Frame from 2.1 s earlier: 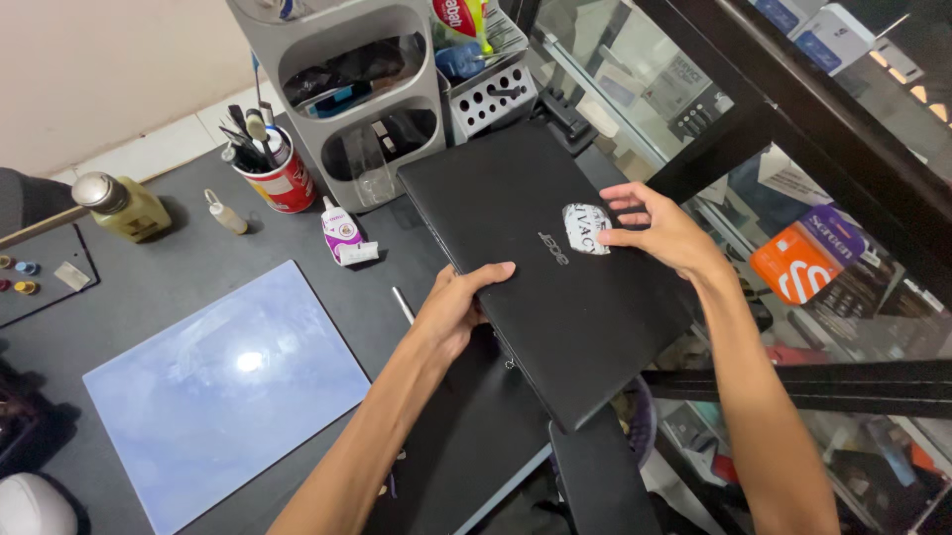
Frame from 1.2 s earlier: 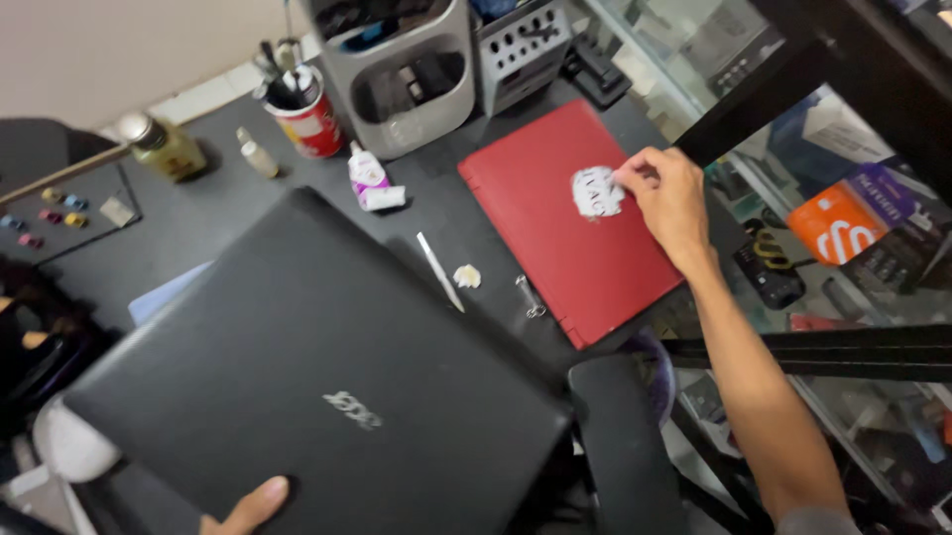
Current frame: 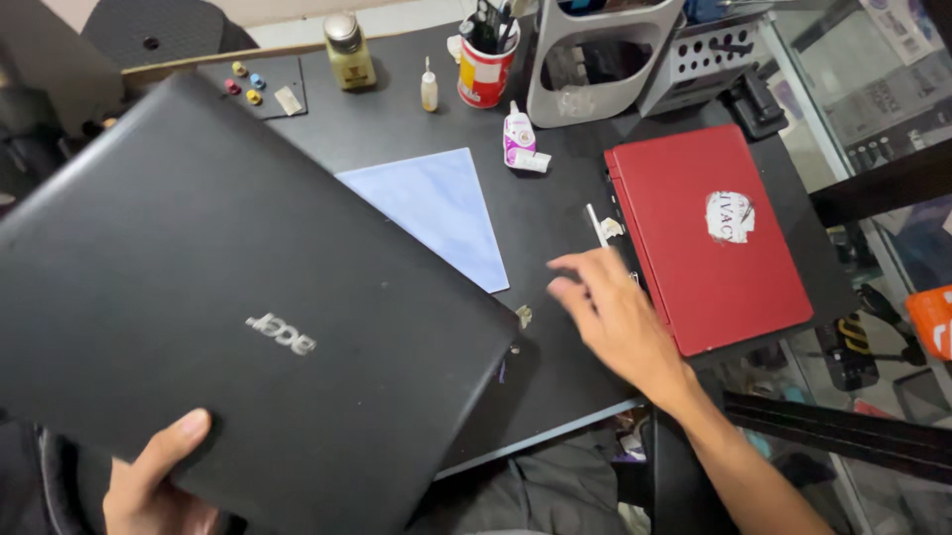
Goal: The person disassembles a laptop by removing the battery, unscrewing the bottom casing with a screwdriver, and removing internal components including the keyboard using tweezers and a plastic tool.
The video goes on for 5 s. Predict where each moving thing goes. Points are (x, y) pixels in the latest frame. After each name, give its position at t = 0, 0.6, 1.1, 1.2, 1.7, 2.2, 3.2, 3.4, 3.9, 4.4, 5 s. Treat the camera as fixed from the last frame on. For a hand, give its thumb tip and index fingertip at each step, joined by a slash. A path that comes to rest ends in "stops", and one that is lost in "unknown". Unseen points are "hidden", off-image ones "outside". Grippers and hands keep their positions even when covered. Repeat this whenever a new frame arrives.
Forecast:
black Acer laptop: (245, 320) (326, 199) (525, 317) (508, 314) (466, 322) (451, 322) (443, 320) stops
long black laptop battery with blue label: hidden hidden (506, 185) (497, 205) (440, 221) (427, 227) (426, 237) stops
left hand: (194, 420)/(175, 353) (294, 342)/(285, 301) (455, 444)/(508, 342) (468, 426)/(506, 340) (469, 398)/(489, 328) (482, 391)/(506, 338) (467, 410)/(502, 352) (471, 410)/(500, 354) (479, 392)/(483, 342) (427, 278)/(412, 216) (425, 276)/(410, 219)
right hand: (562, 295)/(562, 267) (484, 248)/(494, 175) (673, 291)/(606, 275) (645, 285)/(587, 273) (600, 268)/(563, 264) (579, 237)/(554, 248) (546, 264)/(567, 234) (549, 261)/(567, 234) (496, 271)/(494, 244) (438, 297)/(431, 267) (447, 297)/(439, 267)

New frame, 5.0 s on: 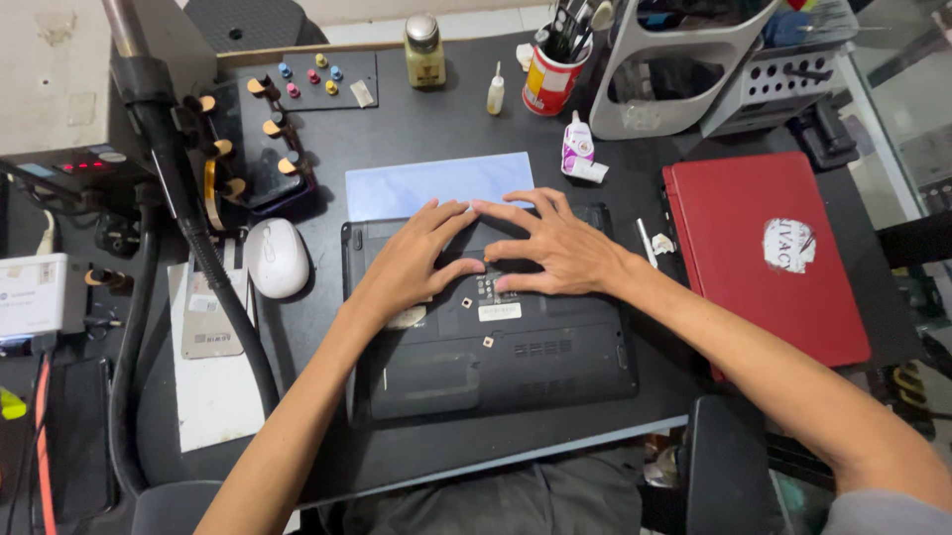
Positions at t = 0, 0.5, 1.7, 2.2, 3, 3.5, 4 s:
long black laptop battery with blue label: (479, 229) (476, 228) (478, 227) (455, 161) (711, 217) (853, 239) (923, 261)
left hand: (478, 271)/(469, 212) (473, 265)/(466, 212) (459, 223)/(459, 196) (471, 246)/(454, 175) (474, 241)/(470, 187) (631, 279)/(654, 227) (706, 300)/(730, 255)
right hand: (499, 294)/(493, 263) (504, 292)/(490, 262) (511, 238)/(511, 211) (517, 184)/(516, 160) (732, 254)/(732, 240) (835, 294)/(900, 262) (902, 306)/(948, 295)

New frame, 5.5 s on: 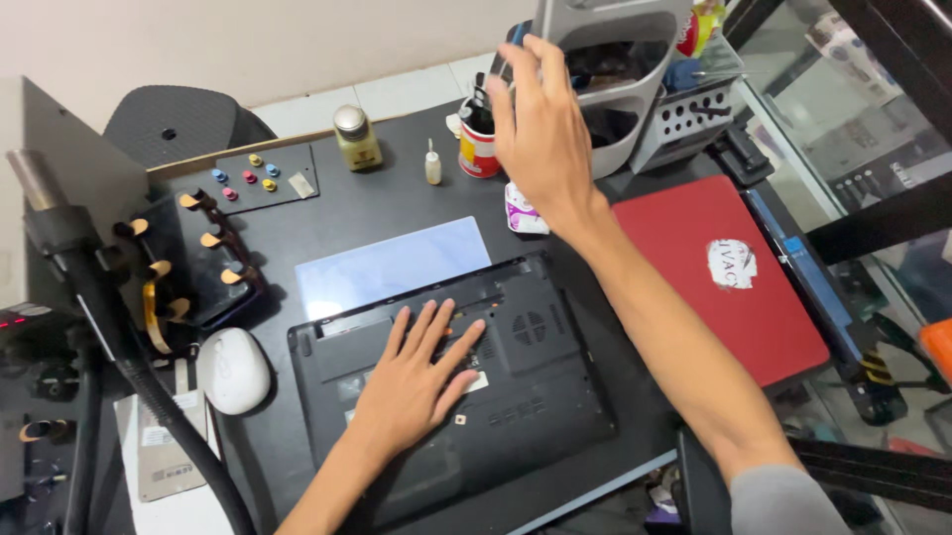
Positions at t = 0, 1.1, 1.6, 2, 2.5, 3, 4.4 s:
black and blue precision screwdriver: hidden (516, 42) (500, 82) (483, 125) (454, 201) (464, 323) (469, 339)
left hand: (476, 377)/(476, 322) (470, 377)/(471, 323) (472, 377)/(474, 323) (472, 380)/(474, 326) (439, 349)/(439, 314) (390, 342)/(399, 336) (398, 359)/(396, 356)
right hand: (496, 84)/(510, 51) (469, 69)/(489, 76) (478, 28)/(496, 14) unknown

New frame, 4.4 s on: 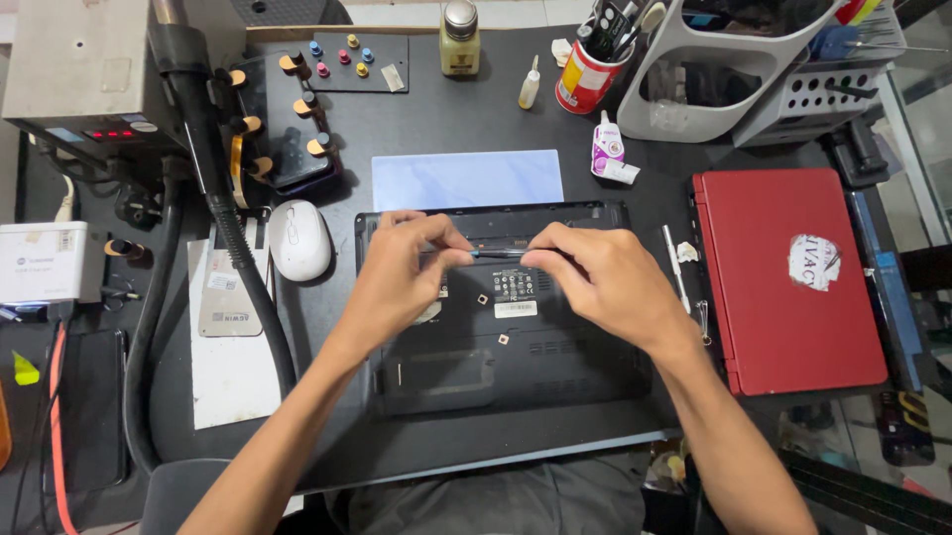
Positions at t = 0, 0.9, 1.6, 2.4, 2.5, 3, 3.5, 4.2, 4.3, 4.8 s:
black Acer laptop: (503, 309) (503, 307) (492, 283) (489, 274) stops
black and blue precision screwdriver: (535, 254) (651, 242) (636, 245) (543, 278) (535, 280) (498, 267) (502, 270) stops
left hand: (463, 254)/(461, 252) (524, 413)/(537, 326) (519, 387)/(501, 302) (491, 310)/(483, 267) (487, 300)/(484, 262) (500, 300)/(514, 286) (509, 284)/(514, 265) (518, 306)/(510, 266) (511, 312)/(511, 264) (505, 307)/(504, 270)
right hand: (532, 255)/(539, 249) (672, 239)/(692, 212) (652, 244)/(684, 202) (553, 282)/(589, 258) (540, 280)/(573, 257) (488, 279)/(516, 252) (517, 272)/(525, 253) (498, 289)/(524, 264) (514, 271)/(526, 250) (510, 292)/(525, 262)

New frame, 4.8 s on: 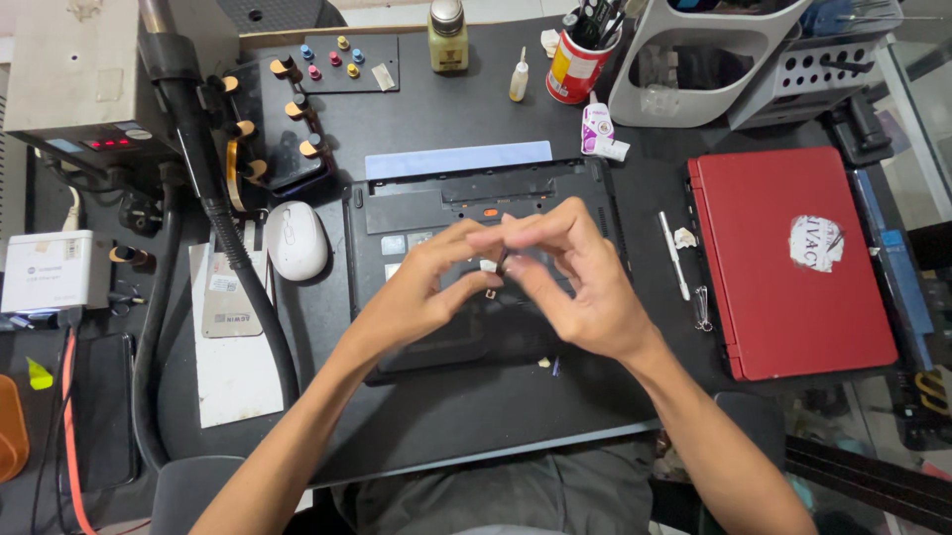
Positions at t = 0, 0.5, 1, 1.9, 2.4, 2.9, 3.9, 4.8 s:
black and blue precision screwdriver: (503, 262) (501, 256) (523, 251) (889, 118) outside outside (653, 258) (600, 307)
left hand: (504, 294)/(502, 257) (485, 323)/(497, 261) (491, 303)/(488, 291) (534, 268)/(518, 257) (644, 180)/(659, 167) (630, 224)/(623, 185) (577, 327)/(563, 264) (571, 327)/(560, 266)
right hand: (506, 278)/(520, 247) (507, 265)/(512, 219) (536, 250)/(548, 192) (939, 111)/outside outside outside (666, 259)/(721, 236) (607, 315)/(614, 309)

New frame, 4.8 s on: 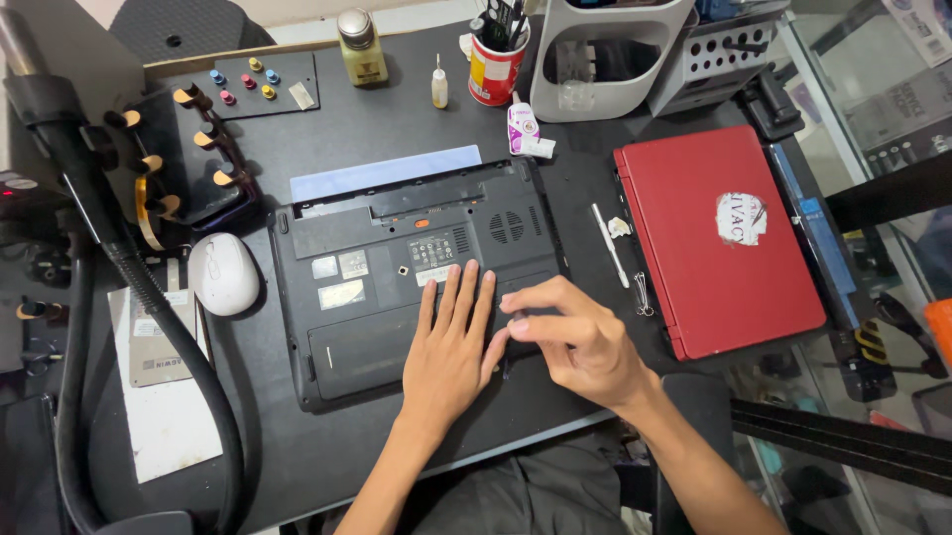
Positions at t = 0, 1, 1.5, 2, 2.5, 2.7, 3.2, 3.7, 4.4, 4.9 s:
black and blue precision screwdriver: (516, 312) (537, 254) (536, 259) (539, 264) (558, 239) (620, 205) (669, 190) (672, 189) (634, 173) (327, 307)
left hand: (507, 332)/(487, 274) (510, 328)/(486, 275) (516, 309)/(494, 263) (509, 306)/(498, 269) (509, 298)/(504, 278) (519, 277)/(512, 268) (569, 176)/(576, 166) (556, 167)/(577, 158) (276, 323)/(325, 278) (295, 347)/(288, 312)
right hand: (527, 319)/(526, 313) (546, 261)/(569, 232) (540, 261)/(562, 237) (536, 271)/(560, 244) (570, 238)/(610, 195) (638, 204)/(697, 169) (660, 195)/(699, 177) (664, 194)/(706, 173) (626, 178)/(694, 160) (350, 309)/(363, 271)

